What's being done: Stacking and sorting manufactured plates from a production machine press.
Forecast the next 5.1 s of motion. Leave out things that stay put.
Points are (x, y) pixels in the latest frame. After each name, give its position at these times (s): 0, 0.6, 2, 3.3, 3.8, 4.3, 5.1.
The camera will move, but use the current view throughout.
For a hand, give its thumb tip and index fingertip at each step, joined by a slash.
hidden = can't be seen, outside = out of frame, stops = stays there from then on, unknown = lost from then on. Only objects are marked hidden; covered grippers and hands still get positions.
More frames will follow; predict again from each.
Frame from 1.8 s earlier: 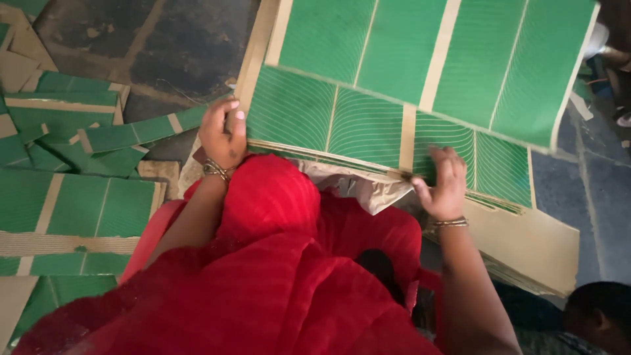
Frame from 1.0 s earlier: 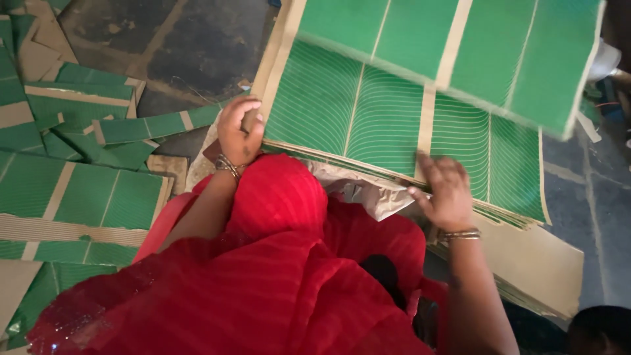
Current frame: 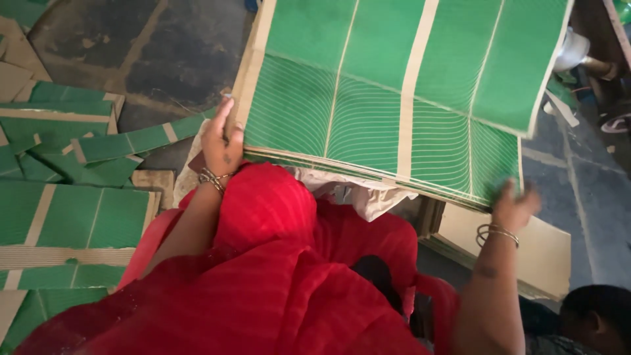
left hand: (237, 126)/(229, 98) (244, 121)/(239, 98) (243, 119)/(237, 100) (240, 126)/(238, 105) (234, 123)/(236, 105) (233, 125)/(239, 108) (236, 133)/(227, 95)
right hand: (504, 177)/(524, 175) (529, 200)/(528, 194) (515, 184)/(528, 186) (533, 197)/(527, 198) (528, 200)/(526, 196) (540, 193)/(533, 194) (549, 211)/(549, 207)

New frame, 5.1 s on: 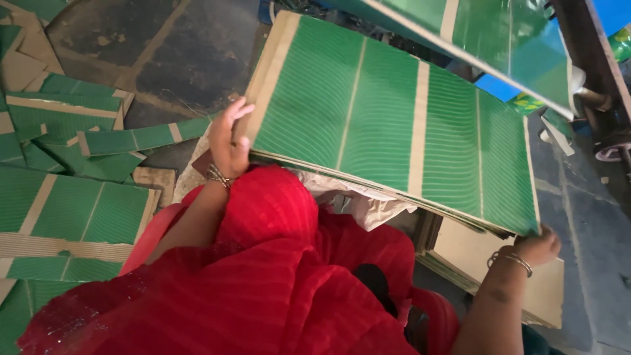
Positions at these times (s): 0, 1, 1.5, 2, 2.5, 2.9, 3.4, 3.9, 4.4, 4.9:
stack of green leaf-print sheets: (394, 120) (396, 119) (392, 132) (385, 126) (382, 117) (388, 114) (382, 123) (387, 126) (392, 131) (389, 97)
green leaf-print sheet: hidden hidden hidden hidden hidden hidden (421, 69) (454, 99) (403, 157) hidden
left hand: (247, 135)/(241, 99) (244, 136)/(238, 97) (243, 125)/(238, 107) (243, 124)/(229, 93) (241, 122)/(224, 93) (246, 121)/(242, 101) (295, 22)/outside (333, 43)/(339, 4) (258, 106)/(243, 75) (258, 110)/(243, 83)
right hand: (548, 229)/(548, 225) (521, 220)/(542, 218) (526, 197)/(542, 196) (402, 197)/(427, 160) (403, 197)/(428, 161) (398, 198)/(429, 162) (397, 200)/(420, 162) (425, 186)/(479, 153) (399, 193)/(425, 157) (406, 181)/(435, 157)

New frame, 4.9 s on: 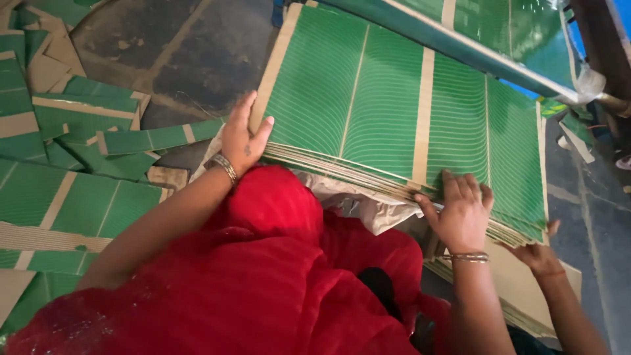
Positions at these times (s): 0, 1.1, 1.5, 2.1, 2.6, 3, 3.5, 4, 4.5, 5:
stack of green leaf-print sheets: (404, 116) outside outside outside hidden hidden hidden hidden hidden hidden
stack of green leaf-print sheets: hidden (434, 189) (373, 190) (384, 149) (379, 190) (382, 140) (380, 168) (385, 147) (384, 141) (378, 166)
green leaf-print sheet: hidden hidden hidden hidden hidden hidden hidden hidden (445, 48) (445, 93)
left hand: (269, 120)/(255, 94) (271, 133)/(278, 122) (245, 141)/(241, 137) (257, 133)/(253, 120) (246, 143)/(238, 124) (248, 145)/(248, 128) (251, 146)/(245, 123) (250, 146)/(253, 130) (263, 80)/(247, 62) (320, 58)/(322, 48)
right hand: (417, 196)/(448, 171) (356, 300)/(368, 249) (378, 232)/(397, 192) (444, 207)/(459, 201) (533, 257)/(511, 250) (509, 238)/(508, 230) (515, 241)/(511, 236) (514, 240)/(521, 232) (514, 241)/(515, 234) (512, 240)/(507, 231)

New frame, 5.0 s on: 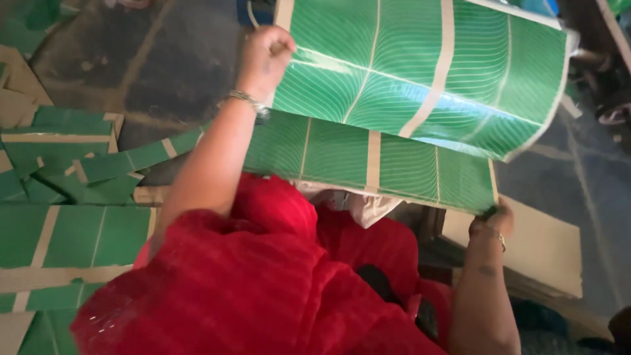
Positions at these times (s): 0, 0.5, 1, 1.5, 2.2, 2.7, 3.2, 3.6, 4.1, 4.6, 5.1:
stack of green leaf-print sheets: (367, 150) (367, 137) (371, 133) (362, 122) (369, 147) (375, 132) (376, 139) (372, 128) (367, 146) (367, 137) (358, 123)
green leaf-print sheet: (419, 69) (367, 131) hidden hidden hidden hidden hidden hidden hidden hidden hidden
left hand: (292, 52)/(292, 42) (249, 148)/(245, 110) (227, 139)/(217, 125) (222, 144)/(218, 129) (230, 138)/(223, 121) (230, 142)/(232, 125) (230, 145)/(223, 116) (215, 146)/(230, 124) (220, 135)/(221, 131) (215, 148)/(219, 120) (209, 142)/(203, 117)
right hand: (504, 202)/(498, 194) (535, 213)/(510, 197) (528, 199)/(509, 189) (502, 195)/(503, 190) (522, 204)/(508, 194) (517, 201)/(514, 195) (524, 209)/(520, 204) (506, 203)/(520, 199) (518, 200)/(514, 197) (500, 199)/(516, 195) (507, 193)/(500, 193)

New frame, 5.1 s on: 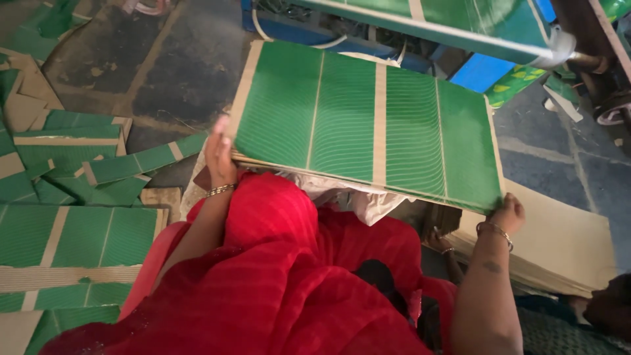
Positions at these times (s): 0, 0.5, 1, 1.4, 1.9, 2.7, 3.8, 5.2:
stack of green leaf-print sheets: (367, 123) (368, 141) (371, 121) (370, 121) (373, 153) (361, 146) (359, 123) (368, 119)
left hand: (221, 140)/(215, 116) (235, 139)/(232, 127) (242, 139)/(240, 122) (237, 139)/(231, 123) (245, 139)/(231, 120) (220, 143)/(218, 126) (208, 141)/(194, 118) (219, 143)/(215, 126)
right hand: (515, 195)/(507, 194) (511, 193)/(507, 190) (521, 198)/(514, 190) (511, 199)/(510, 190) (525, 203)/(516, 198) (508, 197)/(510, 192) (520, 193)/(515, 187) (508, 192)/(507, 189)

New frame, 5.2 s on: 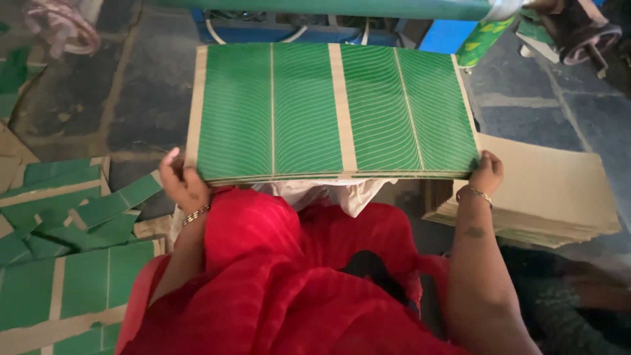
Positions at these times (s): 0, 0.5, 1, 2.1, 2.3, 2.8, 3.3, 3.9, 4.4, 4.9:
stack of green leaf-print sheets: (330, 110) (332, 122) (333, 108) (332, 110) (330, 109) (338, 137) (334, 110) (334, 110) (332, 118) (331, 110)
left hand: (185, 166)/(176, 150) (188, 161)/(184, 151) (194, 165)/(182, 141) (189, 164)/(182, 145) (193, 159)/(187, 144) (195, 160)/(174, 142) (199, 160)/(189, 146) (186, 171)/(163, 142) (192, 160)/(189, 151) (184, 160)/(177, 147)
right hand: (486, 154)/(484, 151) (485, 156)/(484, 152) (490, 157)/(489, 151) (482, 159)/(485, 151) (482, 157)/(483, 149) (498, 155)/(490, 149) (492, 157)/(491, 149) (504, 155)/(498, 149) (484, 158)/(490, 151) (498, 157)/(493, 151)

